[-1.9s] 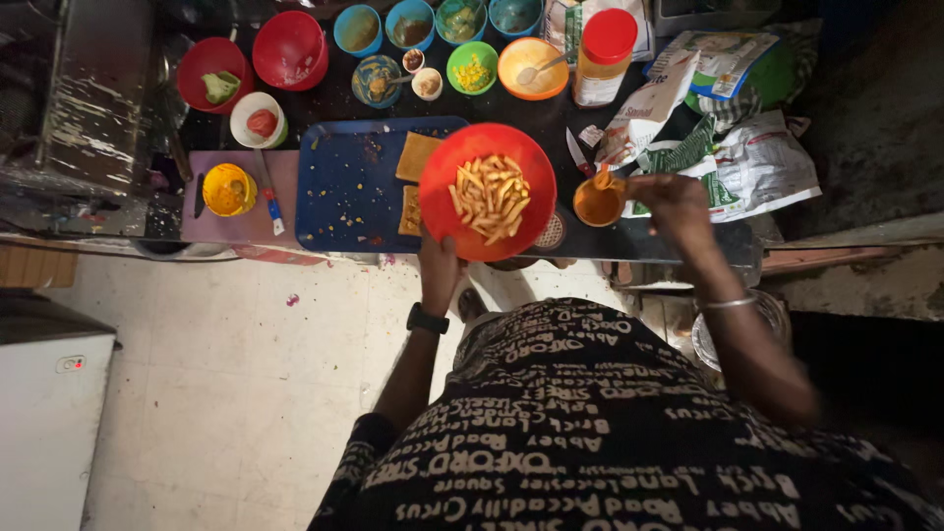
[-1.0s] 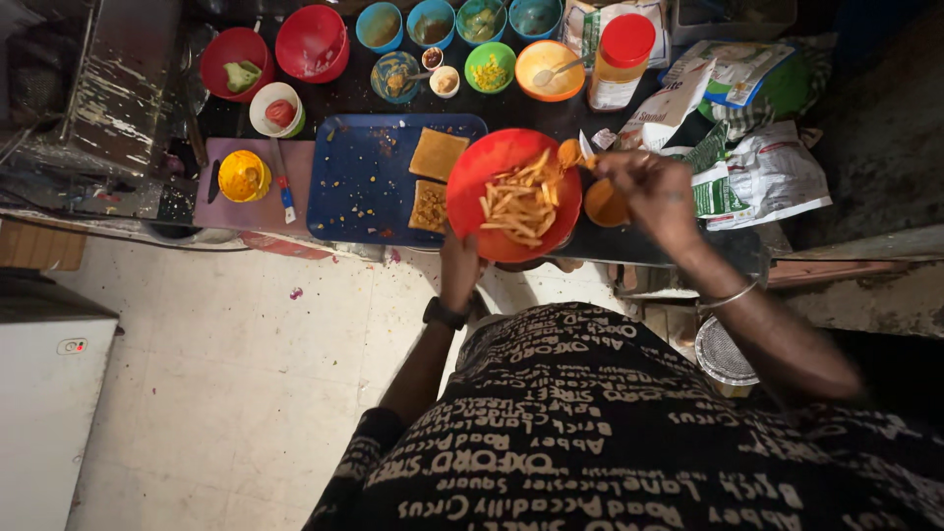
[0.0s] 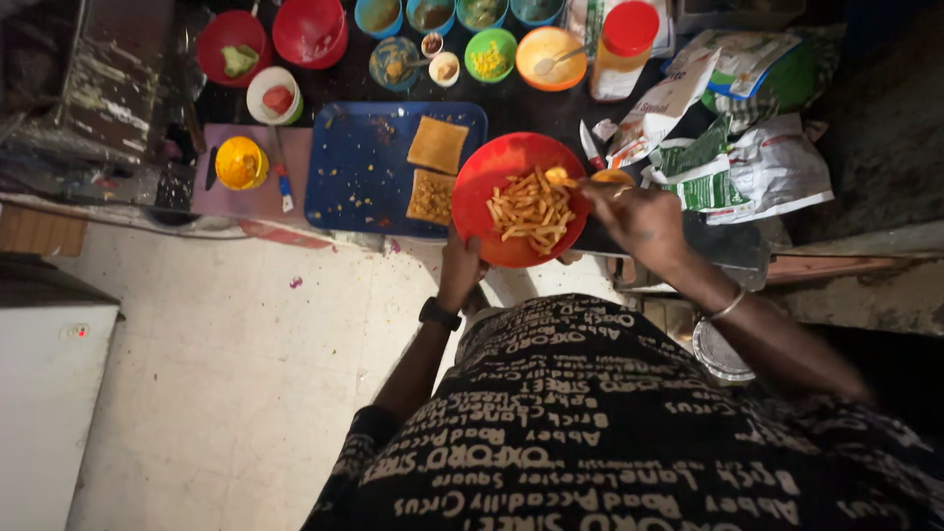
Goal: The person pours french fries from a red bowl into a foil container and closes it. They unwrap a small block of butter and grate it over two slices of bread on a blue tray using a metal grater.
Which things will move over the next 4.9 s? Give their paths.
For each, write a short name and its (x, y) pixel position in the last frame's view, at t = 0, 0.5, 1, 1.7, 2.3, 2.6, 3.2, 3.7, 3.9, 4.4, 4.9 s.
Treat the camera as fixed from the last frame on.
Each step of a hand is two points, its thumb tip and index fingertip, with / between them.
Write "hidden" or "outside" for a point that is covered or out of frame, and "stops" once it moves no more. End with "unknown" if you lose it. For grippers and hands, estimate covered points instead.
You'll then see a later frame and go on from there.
large red-orange bowl: (521, 199) (508, 168) (515, 183) (500, 184) (523, 175) (531, 180) (520, 149) stops
french fries: (529, 209) (496, 175) (515, 191) (500, 192) (523, 185) (529, 192) (524, 163) (532, 161) stops
small spice spoon: (561, 178) (614, 190) (608, 188) (601, 185) (579, 132) (556, 120) (545, 180) stops
open jar of orange seasoning: (611, 184) (611, 184) (611, 184) (611, 184) (611, 184) (611, 184) (611, 184) (603, 199) (623, 218) (615, 250) (521, 255)
left hand: (474, 235)/(465, 215) (461, 215)/(472, 214) (463, 221)/(460, 204) (454, 228)/(447, 209) (472, 216)/(466, 201) (478, 219)/(474, 205) (475, 179)/(486, 186) (537, 233)/(510, 223) (563, 245)/(533, 201) (529, 225)/(546, 212) (481, 245)/(506, 232)
right hand: (602, 200)/(591, 190) (627, 198)/(631, 191) (621, 205)/(620, 212) (620, 187)/(615, 183) (607, 151)/(603, 141) (581, 151)/(574, 143) (598, 206)/(648, 159) (578, 225)/(606, 189) (592, 247)/(633, 203) (588, 284)/(626, 224) (556, 203)/(559, 176)

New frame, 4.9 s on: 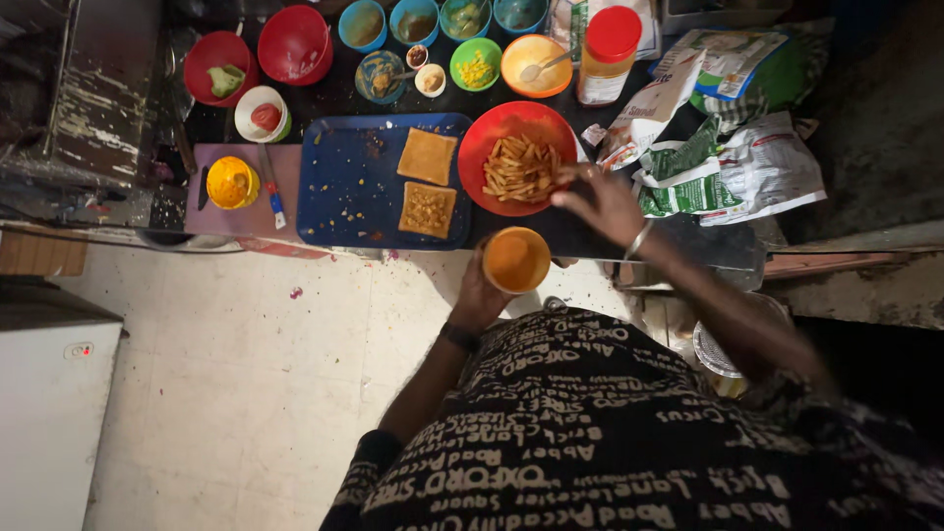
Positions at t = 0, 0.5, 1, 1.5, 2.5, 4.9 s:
small spice spoon: (544, 181) (542, 183) (540, 185) (542, 173) (545, 151) hidden
open jar of orange seasoning: (516, 261) (511, 237) (512, 226) (531, 160) (491, 192) hidden
left hand: (478, 249)/(503, 235) (469, 231)/(491, 218) (474, 220)/(504, 213) (488, 158)/(528, 153) (453, 185)/(486, 177) (342, 178)/(358, 148)
right hand: (552, 206)/(554, 178) (570, 175)/(573, 165) (571, 197)/(558, 185) (586, 132)/(559, 114) (555, 158)/(557, 149) (240, 26)/outside

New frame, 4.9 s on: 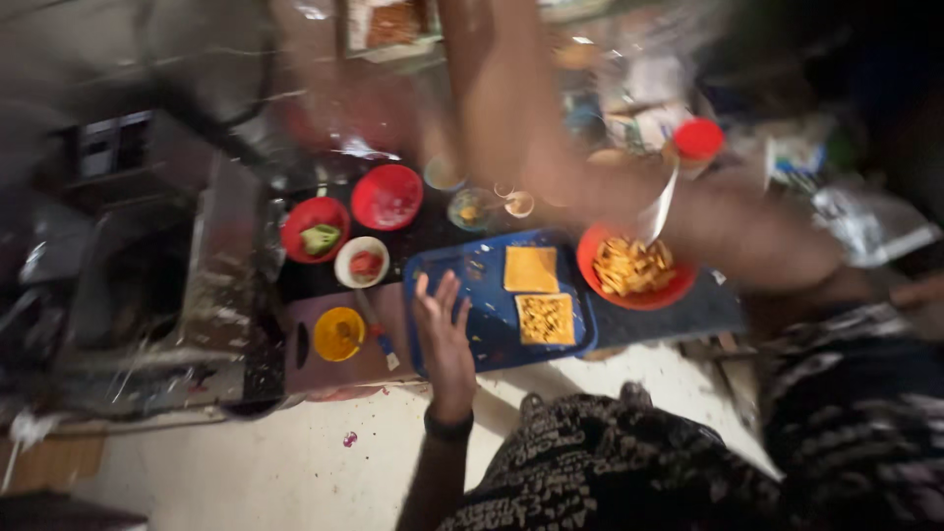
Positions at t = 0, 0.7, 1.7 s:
large red-orange bowl: (636, 263) (595, 271) (575, 290)
french fries: (633, 265) (605, 274) (595, 281)
left hand: (425, 307)/(426, 277) (549, 274)/(543, 277) (537, 318)/(534, 320)
right hand: (413, 190)/(397, 69) (623, 296)/(608, 308) (621, 302)/(624, 310)

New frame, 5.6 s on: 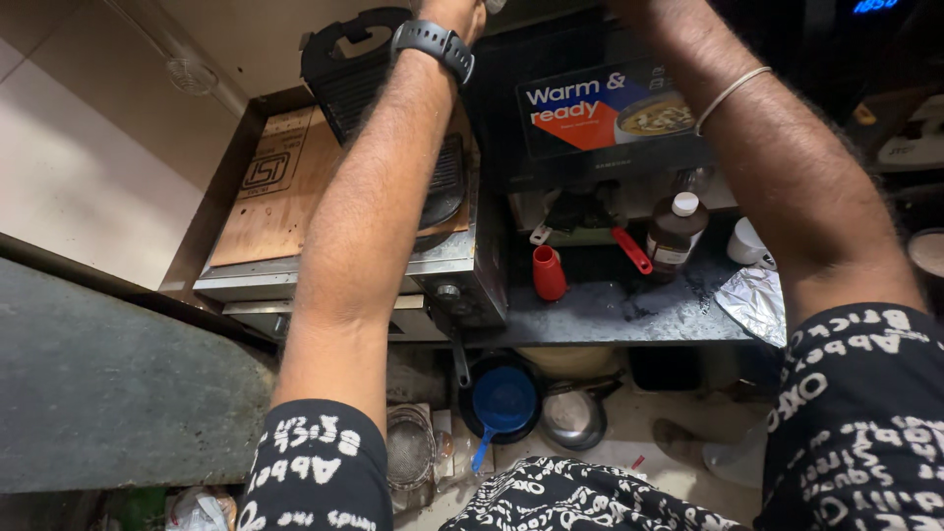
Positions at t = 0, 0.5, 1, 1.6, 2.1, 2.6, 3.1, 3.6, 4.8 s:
foil container: hidden hidden (520, 133) outside outside outside outside outside outside

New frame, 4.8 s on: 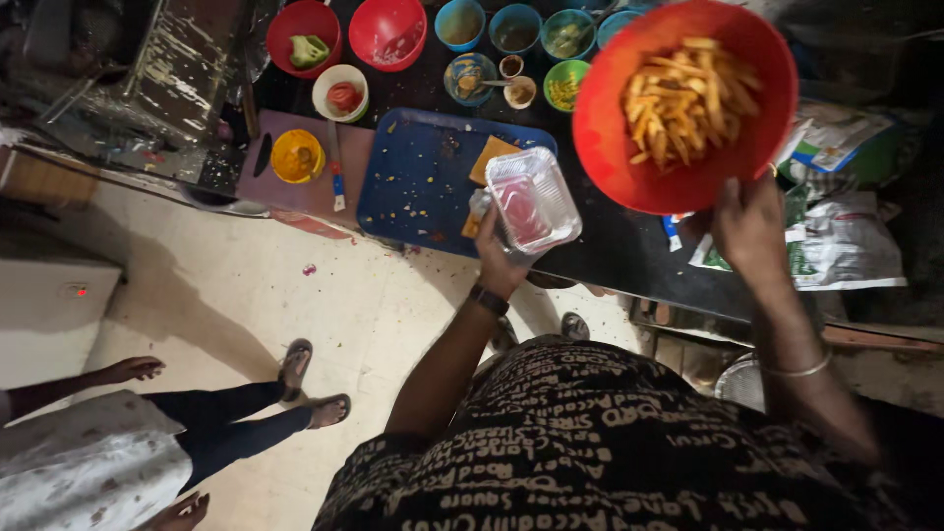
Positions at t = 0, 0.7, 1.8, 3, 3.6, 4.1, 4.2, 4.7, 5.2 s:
large red-orange bowl: (684, 108) (679, 71) (665, 34) (648, 25) (655, 93) (828, 83) (833, 66) stops
french fries: (687, 102) (669, 96) (614, 106) (566, 134) (551, 181) (565, 196) (580, 196) (591, 214) (590, 213)
foil container: (533, 201) (597, 170) (584, 144) (558, 137) (552, 180) (576, 192) (590, 193) (598, 214) (594, 212)
left hand: (493, 204)/(521, 188) (550, 147)/(581, 121) (537, 143)/(569, 111) (515, 133)/(550, 108) (499, 169)/(539, 152) (498, 185)/(546, 169) (503, 188)/(553, 172) (527, 200)/(560, 193) (530, 208)/(527, 212)
right hand: (727, 177)/(726, 180) (735, 117)/(793, 35) (739, 95)/(805, 17) (739, 99)/(797, 23) (705, 176)/(737, 154) (840, 109)/(784, 108) (848, 90)/(800, 95) (630, 208)/(620, 205) (599, 202)/(596, 200)

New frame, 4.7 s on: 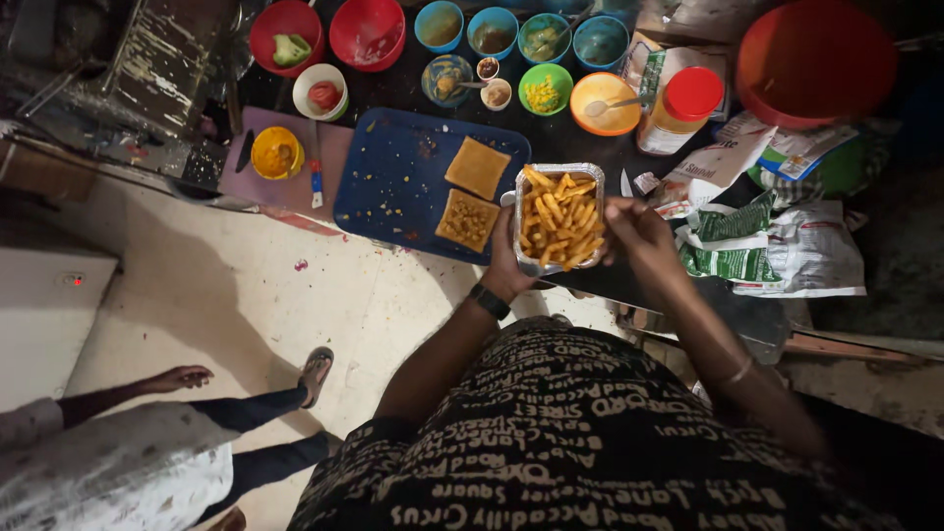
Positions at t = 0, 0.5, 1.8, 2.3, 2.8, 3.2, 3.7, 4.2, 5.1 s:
white rectangular container lid: hidden hidden (510, 261) (522, 262) (525, 264) (544, 208) (586, 248) (645, 245) (597, 227)
left hand: (513, 201)/(547, 195) (519, 210)/(517, 213) (491, 243)/(480, 240) (500, 244)/(492, 236) (504, 257)/(493, 244) (532, 219)/(528, 208) (563, 280)/(571, 274) (553, 275)/(521, 233) (541, 221)/(521, 191)
right hand: (614, 212)/(605, 208) (588, 205)/(585, 203) (530, 193)/(531, 187) unknown

